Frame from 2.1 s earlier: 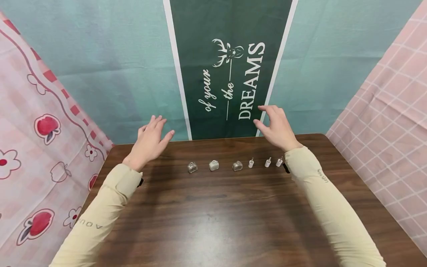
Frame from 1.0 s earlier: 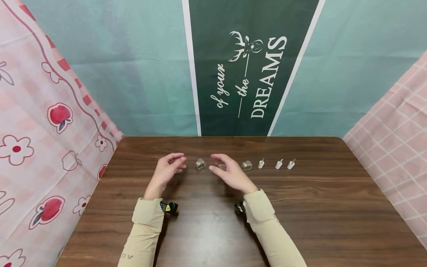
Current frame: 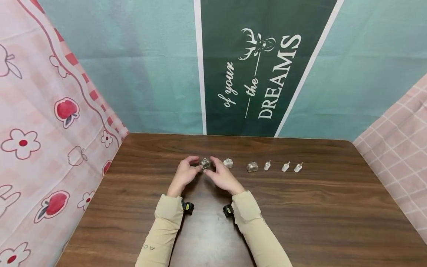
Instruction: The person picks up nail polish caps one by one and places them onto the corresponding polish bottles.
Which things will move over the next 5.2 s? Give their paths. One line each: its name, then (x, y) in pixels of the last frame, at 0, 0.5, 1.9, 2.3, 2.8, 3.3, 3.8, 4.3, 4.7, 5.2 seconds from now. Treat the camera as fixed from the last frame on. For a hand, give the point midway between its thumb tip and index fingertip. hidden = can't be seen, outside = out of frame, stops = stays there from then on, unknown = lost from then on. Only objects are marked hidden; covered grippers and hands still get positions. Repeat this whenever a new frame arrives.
clear glass nail polish bottle: (206, 163) (204, 164) (204, 166) (205, 163) (209, 160) (214, 159) (222, 164) (234, 171) stops
left hand: (204, 163) (207, 167) (209, 168) (210, 165) (214, 161) (219, 163) (227, 169) (240, 177) (243, 176) (242, 175)
right hand: (212, 164) (210, 165) (212, 167) (211, 166) (213, 163) (217, 165) (227, 171) (240, 177) (243, 176) (242, 174)

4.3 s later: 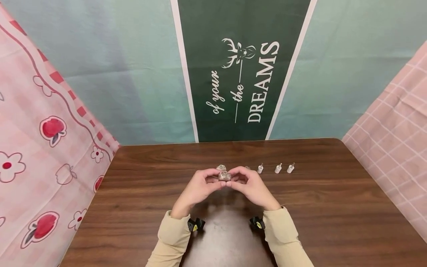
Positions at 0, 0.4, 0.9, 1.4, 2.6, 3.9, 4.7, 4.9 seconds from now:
clear glass nail polish bottle: (225, 177) (227, 176) (224, 174) (222, 172) (217, 171) (214, 169) stops
left hand: (230, 182) (233, 181) (233, 179) (230, 177) (226, 176) (223, 174) stops
right hand: (230, 182) (234, 181) (233, 179) (261, 168) (303, 168) (297, 170) stops

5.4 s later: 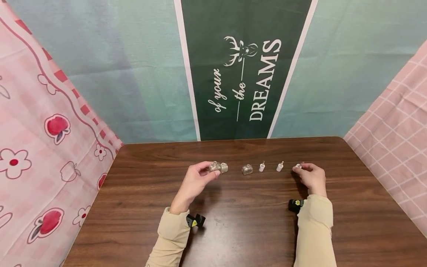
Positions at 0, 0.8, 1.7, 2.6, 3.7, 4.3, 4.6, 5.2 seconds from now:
clear glass nail polish bottle: (214, 167) (217, 168) (220, 169) (220, 168) (221, 170) stops
white nail polish cap with brush: (297, 168) (300, 154) (273, 152) (257, 156) (251, 160) (246, 163) stops
left hand: (223, 171) (225, 173) (228, 174) (228, 173) (229, 173) stops
right hand: (303, 168) (305, 156) (276, 154) (258, 156) (253, 161) (248, 165) (247, 166) (245, 167)

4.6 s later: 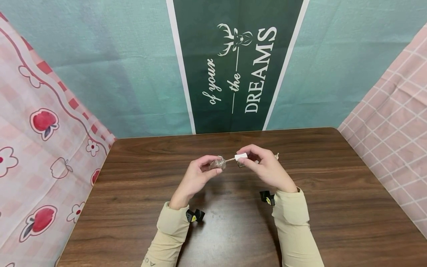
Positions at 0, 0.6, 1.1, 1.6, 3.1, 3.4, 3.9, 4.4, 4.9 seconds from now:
white nail polish cap with brush: (241, 156) (239, 158) (239, 158) (237, 160) (235, 162) (234, 163) (234, 164) stops
right hand: (242, 159) (241, 161) (240, 162) (239, 162) (237, 165) (237, 166) (236, 167) stops

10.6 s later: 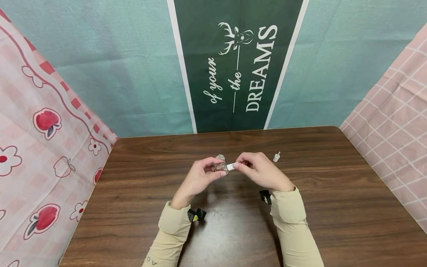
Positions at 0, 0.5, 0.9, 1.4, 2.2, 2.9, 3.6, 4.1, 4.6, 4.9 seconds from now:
clear glass nail polish bottle: (221, 168) (218, 165) (219, 165) (219, 167) (219, 169) (220, 169) (221, 173) (220, 174) (209, 176) (200, 170)
white nail polish cap with brush: (232, 167) (230, 163) (231, 164) (230, 164) (230, 166) (230, 167) (227, 169) (223, 171) (209, 171) (200, 165)
left hand: (230, 171) (228, 168) (228, 168) (228, 169) (228, 172) (227, 173) (231, 176) (228, 177) (215, 177) (206, 172)
right hand: (240, 169) (235, 167) (235, 167) (235, 168) (236, 169) (235, 170) (230, 172) (229, 173) (231, 183) (233, 179)

